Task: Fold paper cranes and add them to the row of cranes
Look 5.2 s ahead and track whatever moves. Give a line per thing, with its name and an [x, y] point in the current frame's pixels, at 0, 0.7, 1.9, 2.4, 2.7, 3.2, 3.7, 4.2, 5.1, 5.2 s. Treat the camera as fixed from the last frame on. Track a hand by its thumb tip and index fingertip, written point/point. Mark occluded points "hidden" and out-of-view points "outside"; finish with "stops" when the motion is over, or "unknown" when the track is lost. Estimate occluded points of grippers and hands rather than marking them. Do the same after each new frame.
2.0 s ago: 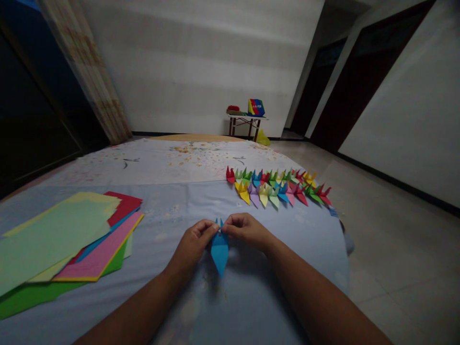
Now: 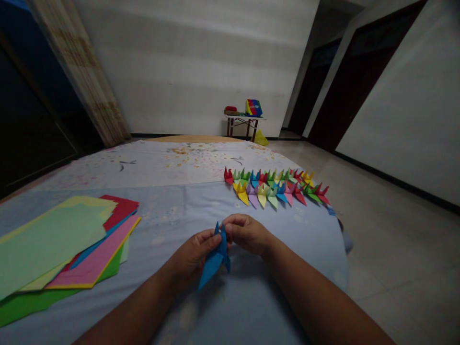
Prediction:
left hand: [223, 238]/[229, 238] [224, 235]/[224, 242] [223, 230]/[224, 232] [223, 229]/[223, 231] [223, 230]/[223, 233] [223, 232]/[223, 234] [224, 231]/[224, 233] [224, 231]/[224, 233] [220, 228]/[219, 230] [220, 227]/[219, 229]

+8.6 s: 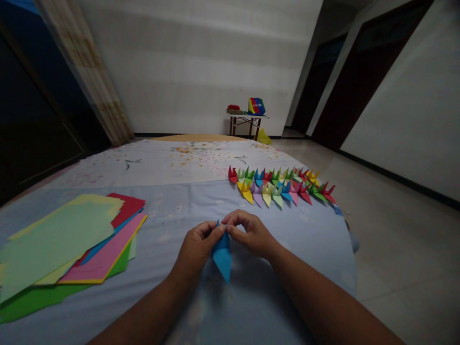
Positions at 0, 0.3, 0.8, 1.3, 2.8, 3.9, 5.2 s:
left hand: [227, 228]/[227, 230] [226, 227]/[226, 231] [223, 225]/[222, 230] [219, 221]/[222, 229] [227, 229]/[226, 231] [227, 230]/[226, 233] [216, 220]/[223, 228]

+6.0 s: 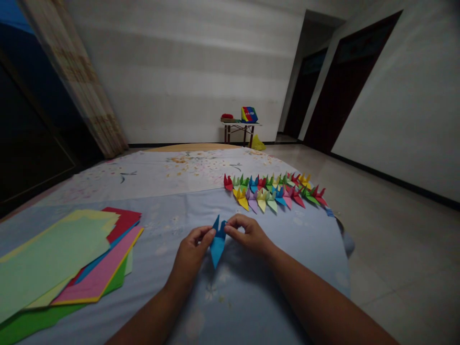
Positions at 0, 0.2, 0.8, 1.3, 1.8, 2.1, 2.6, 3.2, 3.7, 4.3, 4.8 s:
blue paper crane: [218, 241] [217, 236] [222, 232] [221, 233] [216, 230] [214, 231] [215, 223] [221, 230] [225, 235] stops
left hand: [216, 231]/[216, 228] [214, 230]/[214, 227] [208, 226]/[209, 221] [217, 234]/[217, 239] [218, 240]/[216, 235] [223, 246]/[224, 245] [211, 228]/[209, 225] [222, 234]/[221, 246] [227, 241]/[226, 249] [228, 241]/[226, 250] [228, 240]/[228, 244]
right hand: [226, 230]/[227, 231] [228, 223]/[228, 228] [226, 220]/[226, 212] [227, 217]/[226, 207] [231, 219]/[227, 212] [229, 233]/[213, 219] [229, 218]/[220, 216] [223, 223]/[223, 218] [224, 223]/[222, 220] [228, 219]/[226, 217] [225, 224]/[222, 218]

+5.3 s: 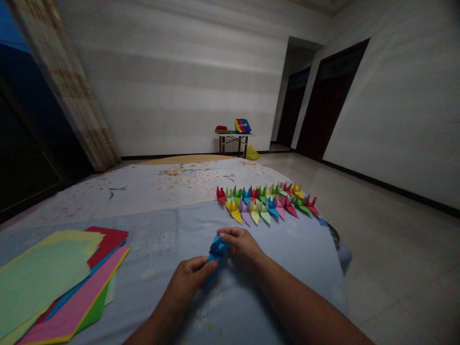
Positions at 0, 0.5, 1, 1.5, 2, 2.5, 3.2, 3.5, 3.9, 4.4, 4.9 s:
blue paper crane: [216, 252] [216, 252] [215, 252] [215, 251] [215, 251] [215, 249] [216, 248] [212, 243] [215, 251] [208, 255] [207, 254]
left hand: [220, 262]/[220, 270] [220, 262]/[219, 271] [219, 262]/[218, 272] [219, 261]/[218, 271] [218, 261]/[217, 270] [217, 261]/[219, 261] [217, 262]/[218, 264] [216, 258]/[218, 257] [208, 248]/[205, 256] [207, 250]/[206, 247] [206, 248]/[205, 245]
right hand: [219, 236]/[218, 233] [219, 237]/[217, 233] [218, 237]/[217, 234] [218, 235]/[218, 232] [217, 237]/[216, 234] [219, 236]/[217, 233] [221, 234]/[220, 229] [222, 233]/[221, 221] [219, 241]/[219, 228] [221, 244]/[215, 237] [216, 250]/[216, 247]

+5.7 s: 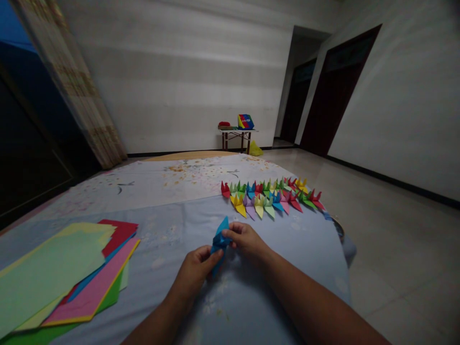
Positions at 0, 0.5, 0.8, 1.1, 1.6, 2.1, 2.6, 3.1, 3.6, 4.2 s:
blue paper crane: [220, 241] [222, 242] [222, 241] [220, 241] [221, 240] [220, 239] [220, 239] [213, 236] [217, 236] [232, 234]
left hand: [225, 250]/[223, 259] [226, 252]/[223, 263] [225, 251]/[226, 253] [222, 250]/[223, 251] [222, 249]/[223, 254] [222, 248]/[223, 252] [222, 246]/[223, 248] [212, 241]/[212, 242] [220, 244]/[223, 246] [208, 239]/[206, 234]

